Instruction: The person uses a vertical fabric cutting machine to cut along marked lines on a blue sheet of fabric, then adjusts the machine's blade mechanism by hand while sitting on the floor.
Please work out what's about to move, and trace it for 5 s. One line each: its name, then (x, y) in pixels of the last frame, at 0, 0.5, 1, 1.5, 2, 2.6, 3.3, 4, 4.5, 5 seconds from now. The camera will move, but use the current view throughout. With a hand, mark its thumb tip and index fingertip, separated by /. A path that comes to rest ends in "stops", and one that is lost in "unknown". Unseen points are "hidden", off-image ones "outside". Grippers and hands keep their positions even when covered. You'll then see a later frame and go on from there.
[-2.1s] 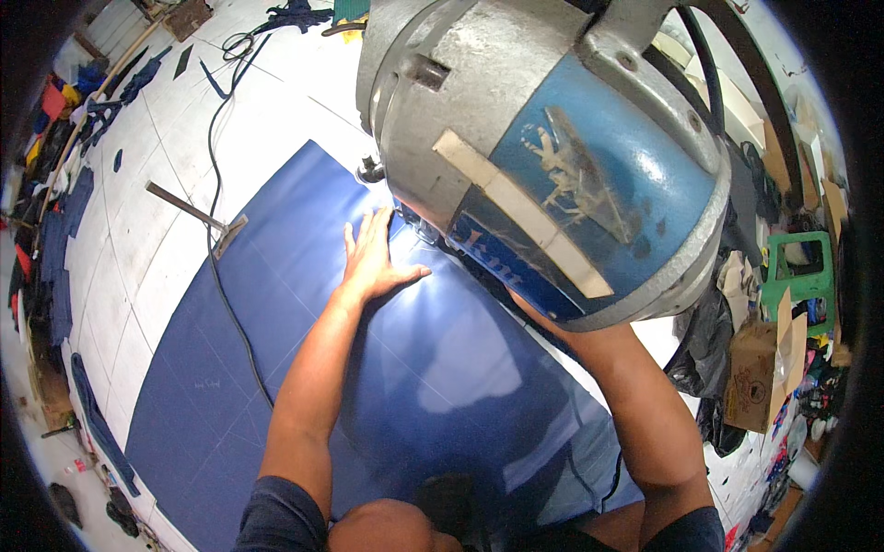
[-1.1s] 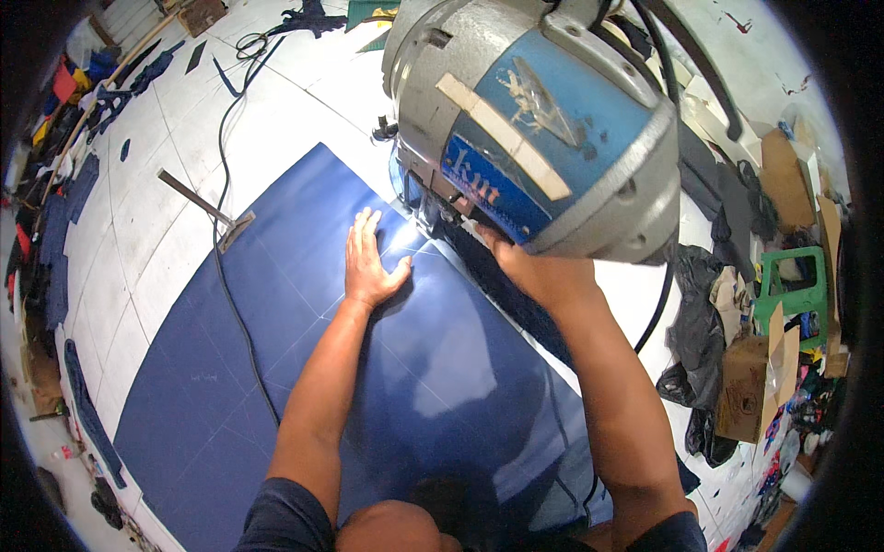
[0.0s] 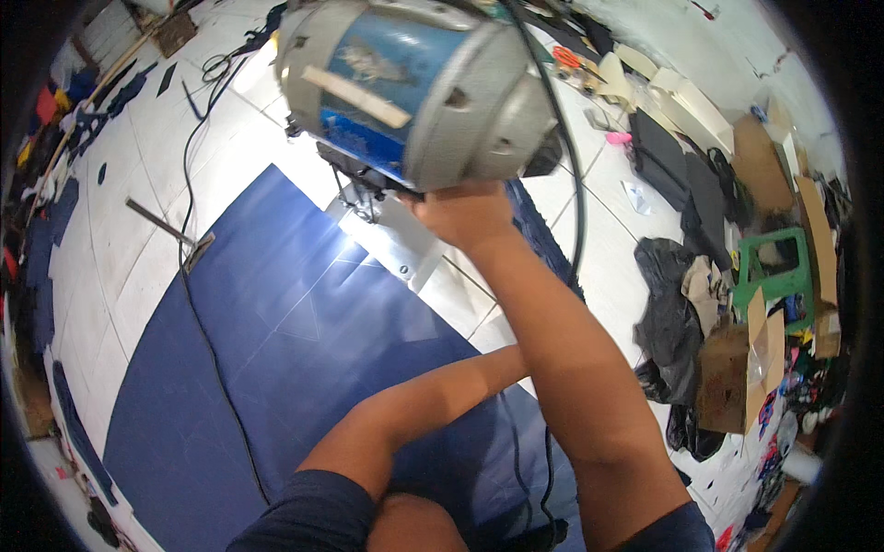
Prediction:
long dark blue fabric offcut strips: (544, 246) (744, 389) (794, 397) hidden hidden outside stops
left hand: (588, 352)/(592, 340) (571, 336)/(575, 327) (356, 417)/(345, 396) outside unknown
right hand: (408, 196)/(429, 162) (596, 413)/(632, 350) (691, 429)/(680, 418) unknown

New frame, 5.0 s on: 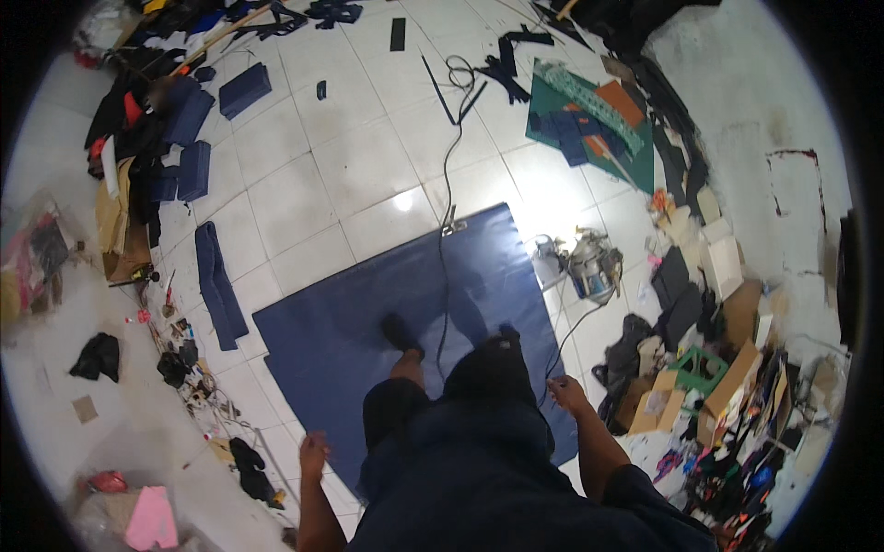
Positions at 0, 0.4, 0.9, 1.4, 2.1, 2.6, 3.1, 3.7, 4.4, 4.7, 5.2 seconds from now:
blue and silver fabric cutting machine: (586, 264) (586, 264) (586, 264) (586, 264) (586, 264) (586, 264) (586, 264) (586, 266) (572, 225) (567, 206) (551, 175)
left hand: (318, 436)/(322, 436) (243, 301)/(245, 306) (223, 289)/(228, 287) (283, 82)/(281, 85) (388, 20)/(384, 21) (543, 39)/(541, 39) (656, 127)/(653, 123) (664, 126)/(658, 115) (665, 144)/(662, 143) (666, 163)/(668, 159) (668, 151)/(667, 156)
right hand: (546, 383)/(550, 385) (497, 408)/(499, 415) (467, 266)/(468, 274) (375, 292)/(374, 301) (432, 201)/(423, 212) (490, 223)/(477, 231) (608, 288)/(594, 287) (605, 283)/(596, 274) (598, 238)/(592, 231) (592, 213)/(588, 209) (584, 185)/(574, 179)

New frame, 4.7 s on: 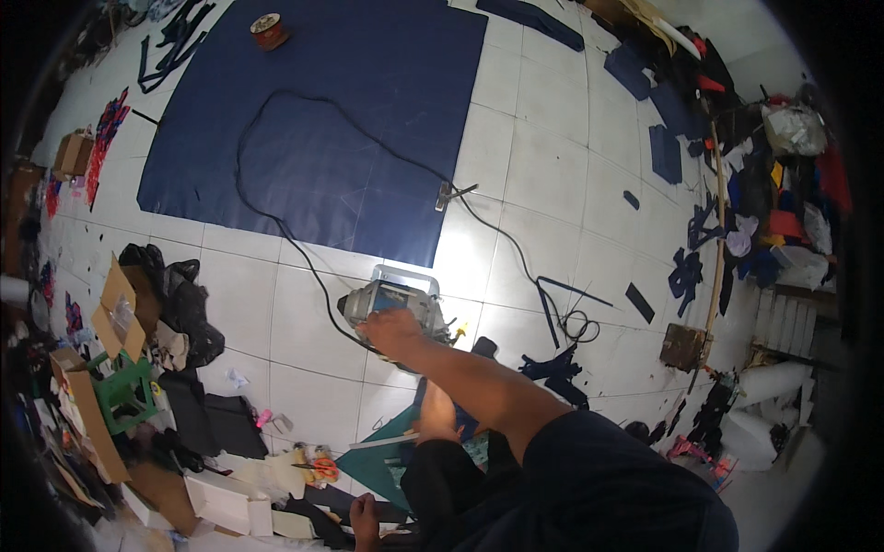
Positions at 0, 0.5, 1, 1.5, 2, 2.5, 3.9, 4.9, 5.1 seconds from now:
blue and silver fabric cutting machine: (396, 309) (442, 316) (464, 321) (464, 326) (479, 324) (520, 318) (537, 308) stops
black power cord: (325, 101) (325, 101) (325, 101) (325, 101) (325, 101) (325, 101) (333, 94) (595, 368) (632, 423)
left hand: (368, 496)/(372, 502) (383, 509)/(376, 504) (326, 473)/(323, 471) (261, 436)/(261, 434) (265, 420)/(264, 420) (279, 384)/(273, 380) (384, 115)/(394, 107) (638, 352)/(629, 351) (642, 347)/(643, 325)
right hand: (370, 330)/(377, 331) (413, 343)/(426, 339) (445, 341)/(460, 338) (461, 336)/(452, 340) (467, 336)/(477, 345) (517, 349)/(534, 346) (450, 335)/(472, 302) (474, 332)/(483, 319) (569, 422)/(558, 411)

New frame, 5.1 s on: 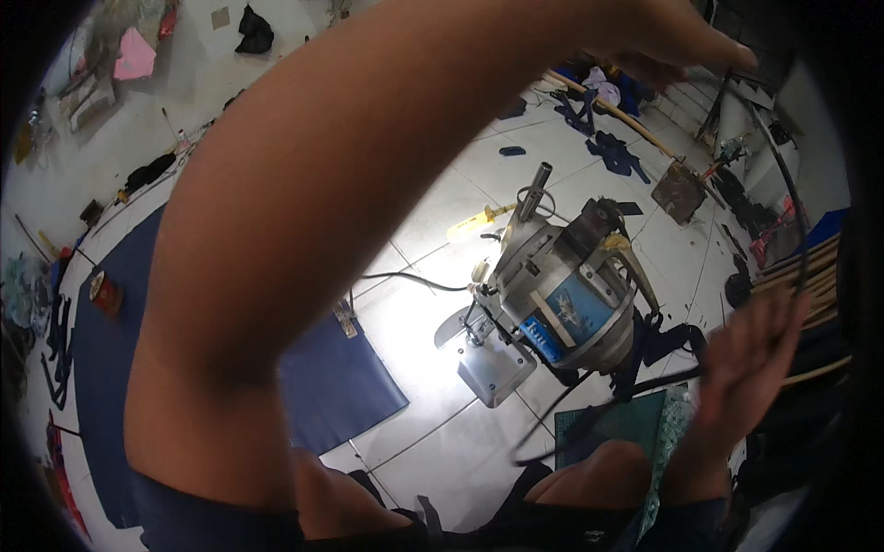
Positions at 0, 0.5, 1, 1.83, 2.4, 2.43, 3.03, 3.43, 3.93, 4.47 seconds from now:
blue and silver fabric cutting machine: (552, 297) (552, 297) (551, 282) (537, 254) (490, 215) (491, 213) (456, 210) stops
metal fabric clamp with long rod: (347, 316) (347, 316) (364, 304) (373, 289) (363, 276) (359, 275) (349, 461) (345, 457) (349, 479) (338, 483)
black power cord: (798, 228) (423, 260) stops
left hand: (724, 49)/(686, 53) (360, 249)/(350, 243) (367, 307)/(365, 318) (385, 302)/(352, 302) (350, 284)/(347, 285) (344, 285)/(342, 285) (355, 475)/(346, 462) (363, 463)/(355, 448) (366, 481)/(352, 465) (279, 469)/(286, 472)
right hand: (804, 308)/(784, 323) (740, 297)/(744, 299) (558, 367)/(567, 339) (536, 318)/(540, 296) (498, 274)/(501, 258) (498, 271)/(501, 256) (476, 342)/(451, 312) (374, 464)/(347, 442) (370, 471)/(345, 455) (364, 480)/(342, 471)

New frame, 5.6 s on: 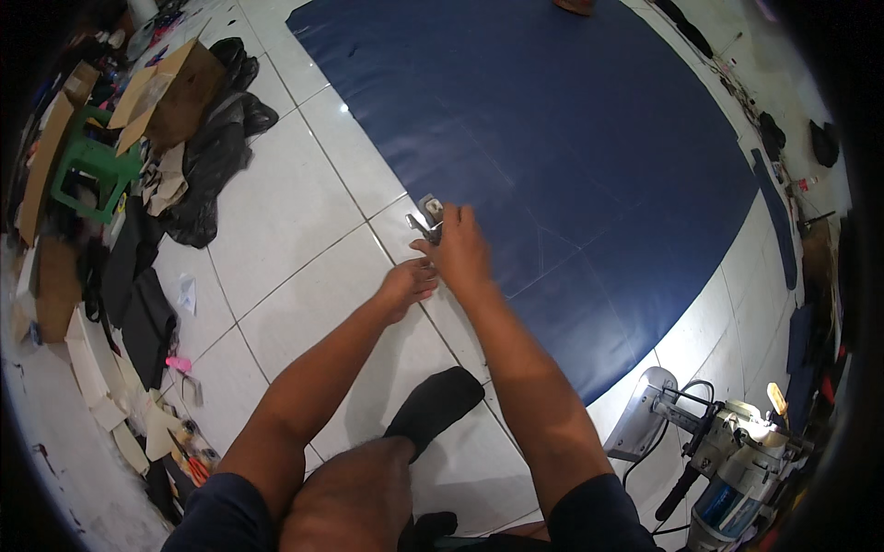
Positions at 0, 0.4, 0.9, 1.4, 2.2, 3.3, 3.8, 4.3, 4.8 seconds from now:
blue and silver fabric cutting machine: (725, 462) (725, 462) (725, 462) (725, 462) (725, 462) (746, 453) (751, 434) (756, 433) (762, 421)
metal fabric clamp with long rod: (431, 221) (440, 224) (448, 224) (438, 225) (673, 416) stops
left hand: (429, 272)/(435, 266) (447, 271)/(449, 257) (449, 274)/(451, 255) (452, 277)/(451, 254) (385, 300)/(385, 288) (564, 349)/(571, 310) (560, 348)/(569, 309) (552, 347)/(562, 309) (633, 296)/(625, 289)
right hand: (421, 247)/(445, 214) (443, 234)/(450, 206) (447, 237)/(454, 231) (443, 232)/(445, 232) (635, 495)/(657, 493) (690, 458)/(696, 456) (700, 451)/(705, 449) (713, 442)/(719, 438) (716, 435)/(725, 428)

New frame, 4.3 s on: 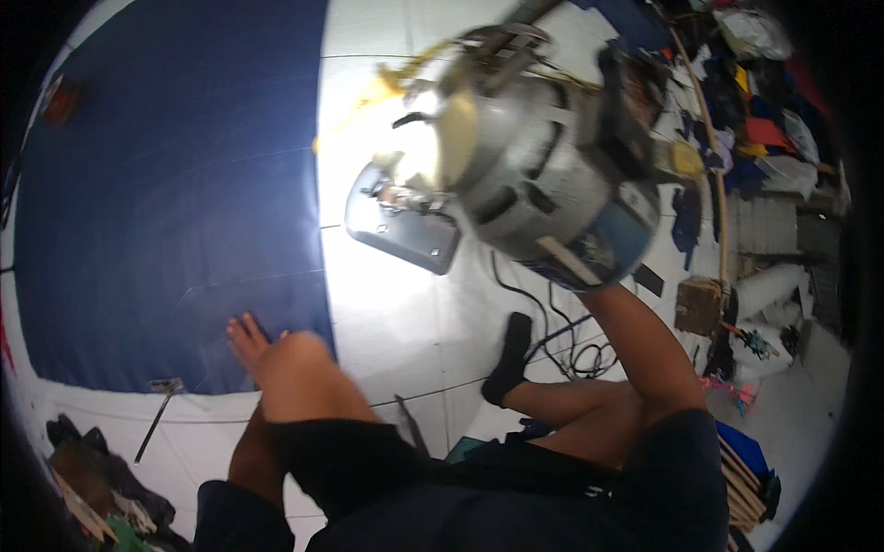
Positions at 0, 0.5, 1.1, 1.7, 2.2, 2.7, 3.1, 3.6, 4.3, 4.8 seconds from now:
blue and silver fabric cutting machine: (532, 172) (518, 153) (486, 129) (505, 144) (505, 144) (505, 144) (498, 134) (496, 141) (502, 123) (508, 121)
black power cord: (546, 324) (546, 324) (546, 324) (546, 324) (583, 202) (560, 283) stops
left hand: (284, 331)/(249, 313) (207, 309)/(204, 307) (280, 68)/(245, 47) (190, 151)/(177, 136) (188, 152)/(181, 136) (177, 166)/(173, 151) (188, 156)/(184, 140) (282, 123)/(266, 107) (409, 14)/(415, 5) unknown
right hand: (502, 222)/(507, 207) (493, 216)/(497, 196) (487, 197)/(480, 173) (504, 252)/(518, 206) (580, 208)/(578, 187) (516, 255)/(512, 238) (484, 216)/(508, 154) (486, 214)/(489, 167) (507, 182)/(506, 171) (501, 189)/(510, 152)

